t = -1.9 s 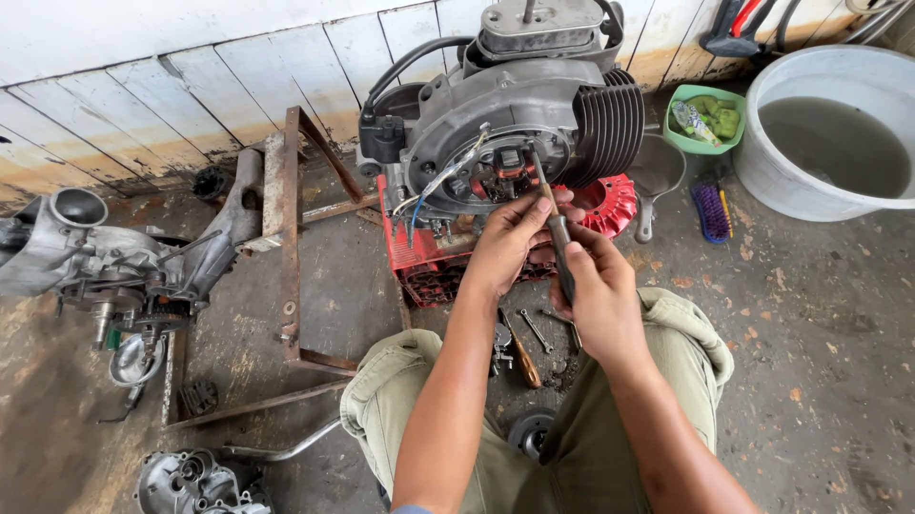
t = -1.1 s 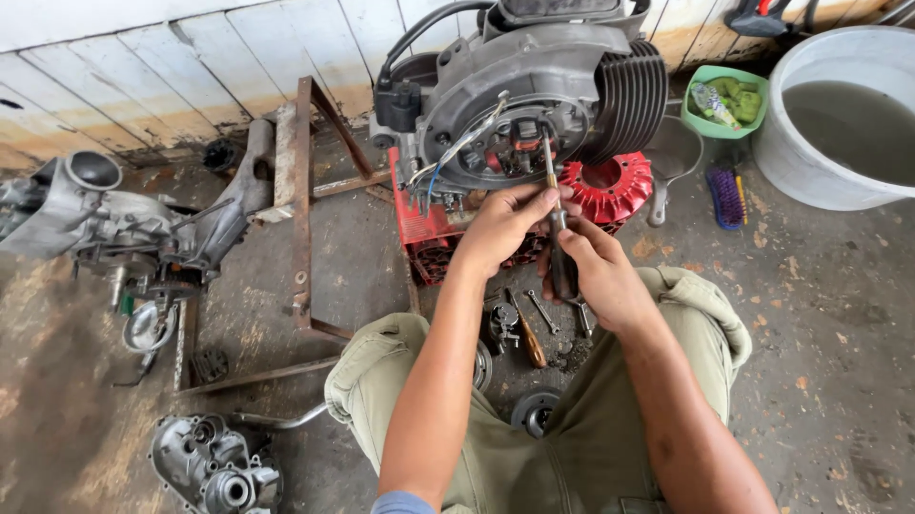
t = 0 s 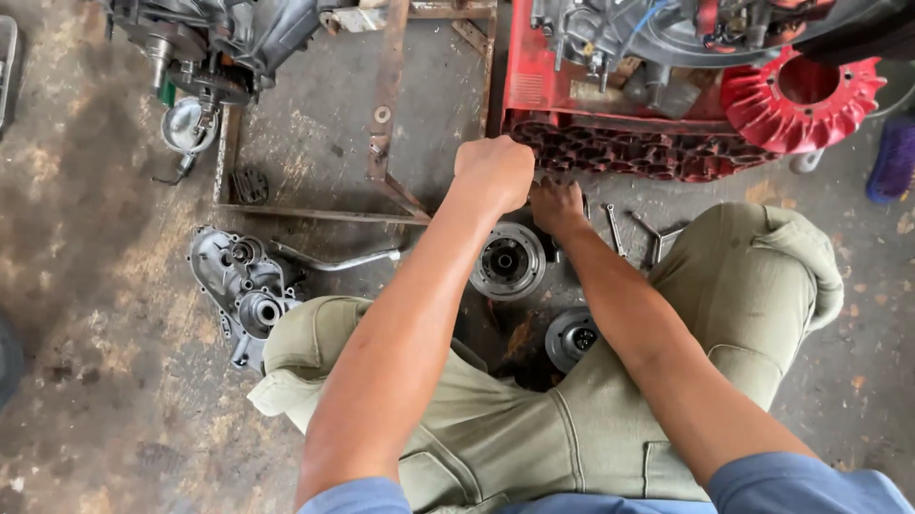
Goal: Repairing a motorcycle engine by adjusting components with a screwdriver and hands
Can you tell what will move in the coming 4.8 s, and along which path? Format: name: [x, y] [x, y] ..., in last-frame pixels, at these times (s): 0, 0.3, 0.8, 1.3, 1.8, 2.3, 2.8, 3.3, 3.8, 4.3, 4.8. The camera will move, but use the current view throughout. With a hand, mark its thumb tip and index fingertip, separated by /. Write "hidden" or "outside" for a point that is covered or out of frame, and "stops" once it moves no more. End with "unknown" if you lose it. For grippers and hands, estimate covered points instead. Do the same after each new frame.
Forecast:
left hand: [507, 176]/[507, 184] [505, 173]/[509, 186] [493, 175]/[499, 185] [499, 161]/[500, 165] [499, 149]/[500, 154] [488, 145]/[492, 144] [393, 90]/[394, 103] [417, 111]/[411, 112] [424, 125]/[417, 133] [421, 129]/[426, 133] [436, 133]/[427, 144]
right hand: [538, 194]/[538, 193] [533, 206]/[532, 201] [494, 236]/[499, 239] [480, 251]/[495, 260] [499, 212]/[497, 216] [516, 203]/[511, 220] [496, 234]/[517, 216] [507, 246]/[520, 228] [516, 204]/[509, 209] [508, 196]/[502, 189] [514, 205]/[512, 201]

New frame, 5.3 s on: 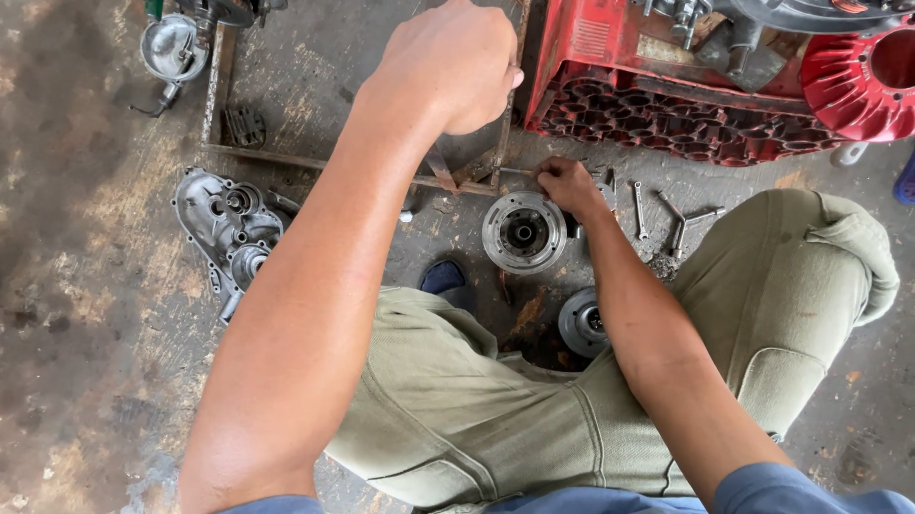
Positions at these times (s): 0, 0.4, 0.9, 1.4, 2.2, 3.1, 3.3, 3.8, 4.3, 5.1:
small metal nut: hidden hidden hidden hidden hidden [538, 0] outside outside [388, 7] [390, 13]
left hand: [498, 74]/[483, 84] [514, 69]/[489, 68] [512, 84]/[489, 72] [514, 81]/[486, 85] [550, 101]/[533, 90] [508, 34]/outside outside outside [383, 29]/[395, 11] [395, 36]/[401, 22]
right hand: [543, 179]/[534, 180] [524, 221]/[549, 217] [535, 195]/[542, 194] [528, 211]/[531, 206] [520, 163]/[521, 158] outside/[521, 27] outside/[501, 8] [483, 28]/[469, 6] [446, 43]/[435, 19] [431, 48]/[423, 40]

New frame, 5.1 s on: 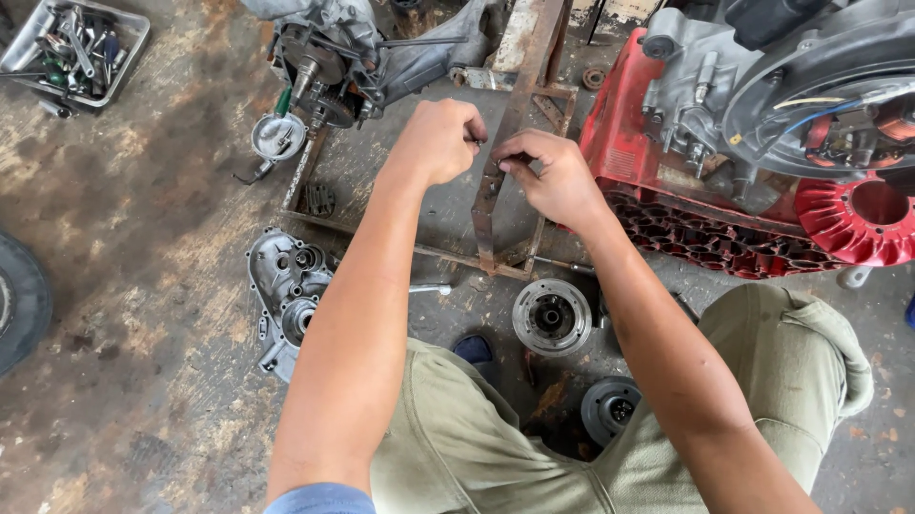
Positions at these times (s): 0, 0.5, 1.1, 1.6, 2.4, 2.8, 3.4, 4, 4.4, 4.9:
small metal nut: [476, 140] [489, 142] [491, 144] [499, 144] stops
left hand: [472, 153]/[478, 144] [483, 152]/[485, 146] [484, 149]/[488, 146] [492, 148]/[496, 142] [467, 134]/[477, 120] [567, 132]/[560, 149] [612, 207]/[600, 203] [603, 191]/[589, 195] [599, 185]/[586, 189] [590, 186]/[585, 185]
right hand: [501, 165]/[496, 159] [501, 168]/[497, 154] [504, 168]/[497, 145] [533, 166]/[521, 136] [575, 187]/[564, 168] [566, 266]/[561, 259] [533, 323]/[541, 331] [535, 330]/[538, 330] [537, 269]/[526, 266] [576, 221]/[568, 214]

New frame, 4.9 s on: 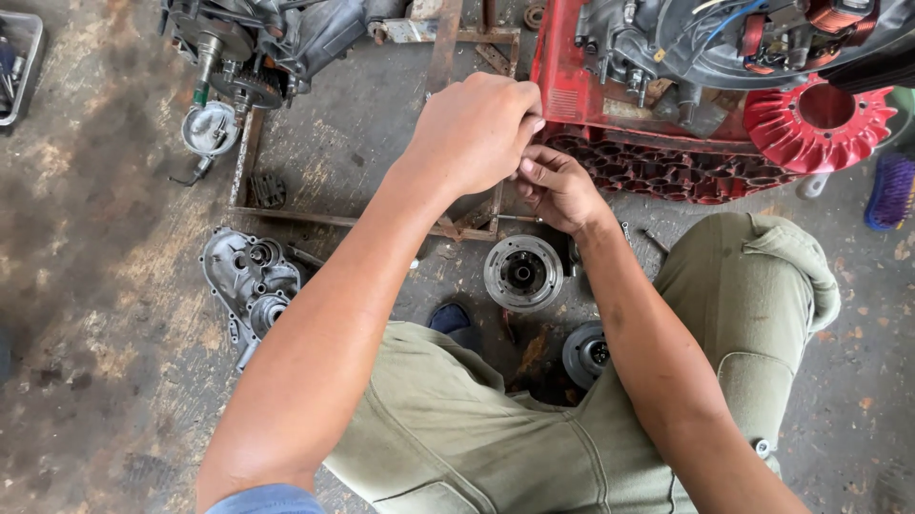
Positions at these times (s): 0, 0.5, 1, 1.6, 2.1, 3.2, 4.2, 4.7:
metal gear selector housing: [577, 246] [577, 246] [577, 246] [603, 237] [622, 209] [724, 112] [765, 67] [766, 50]
left hand: [524, 123]/[520, 123] [529, 113]/[527, 114] [594, 145]/[577, 141] [595, 194]/[584, 187] [619, 151]/[574, 165] [631, 139]/[616, 87] [647, 81]/[612, 85] [642, 99]/[606, 72]
right hand: [526, 164]/[517, 159] [543, 176]/[533, 171] [594, 200]/[595, 206] [572, 250]/[608, 249] [578, 222]/[615, 223] [614, 153]/[667, 134] [631, 130]/[679, 108] [643, 110]/[674, 107]

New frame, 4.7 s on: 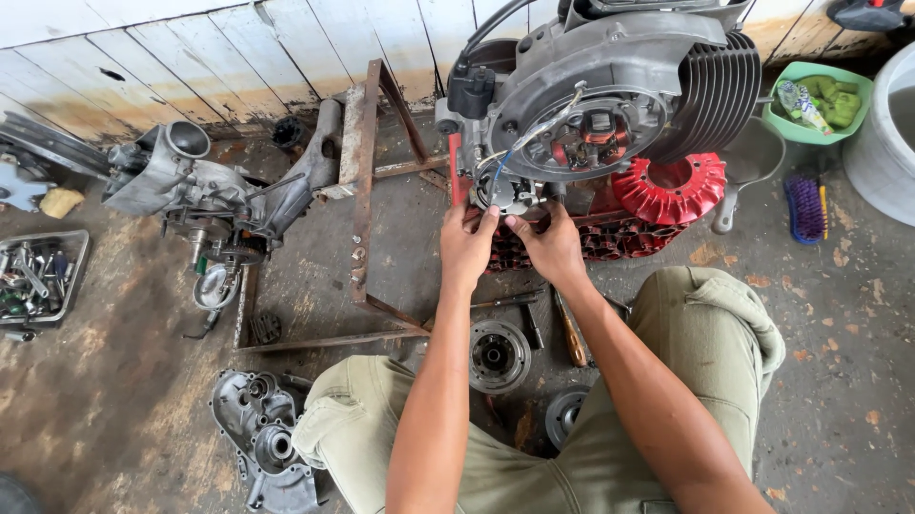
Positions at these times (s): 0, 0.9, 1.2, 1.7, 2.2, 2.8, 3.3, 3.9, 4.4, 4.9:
left hand: [497, 212]/[473, 196] [491, 210]/[469, 198] [493, 208]/[472, 199] [492, 208]/[473, 199] [491, 210]/[474, 200] [492, 210]/[475, 199] [494, 209]/[476, 197] [493, 208]/[477, 198] [490, 210]/[474, 213] [509, 252]/[511, 241]
right hand: [505, 218]/[538, 206] [534, 220]/[520, 220] [531, 210]/[527, 217] [530, 216]/[527, 208] [523, 214]/[526, 211] [524, 214]/[524, 212] [516, 227]/[516, 212] [514, 239]/[527, 209] [540, 212]/[512, 219] [542, 214]/[517, 219]

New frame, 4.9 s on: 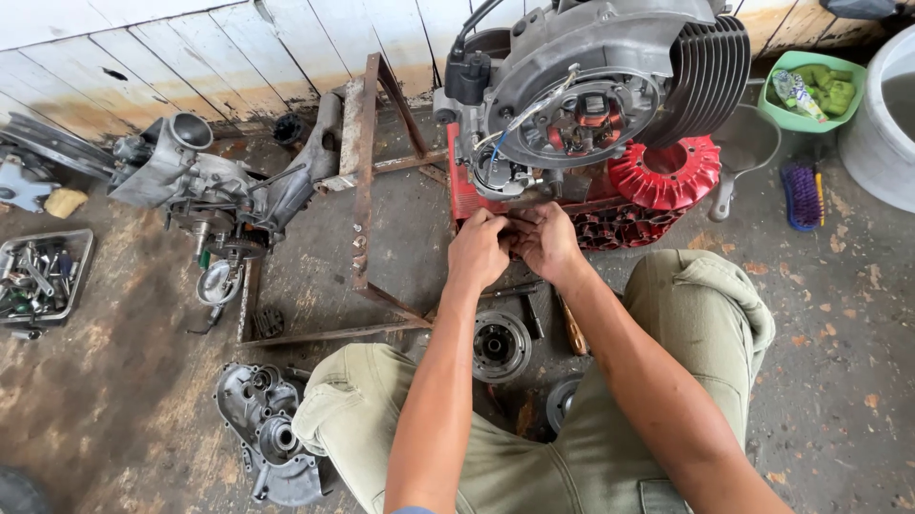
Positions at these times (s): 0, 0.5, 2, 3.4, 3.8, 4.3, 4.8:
socket wrench: [533, 316] [533, 316] [533, 316] [533, 316] [525, 311] [504, 275] [482, 243]
left hand: [505, 242]/[508, 231] [473, 207]/[472, 197] [477, 196]/[475, 189] [457, 215]/[444, 203] [475, 257]/[478, 253] [494, 266]/[501, 259] [490, 258]/[490, 260]
right hand: [538, 204]/[513, 209] [536, 204]/[519, 202] [527, 207]/[522, 204] [547, 305]/[553, 308] [537, 323]/[547, 319] [526, 253]/[536, 256] [482, 229]/[488, 222]

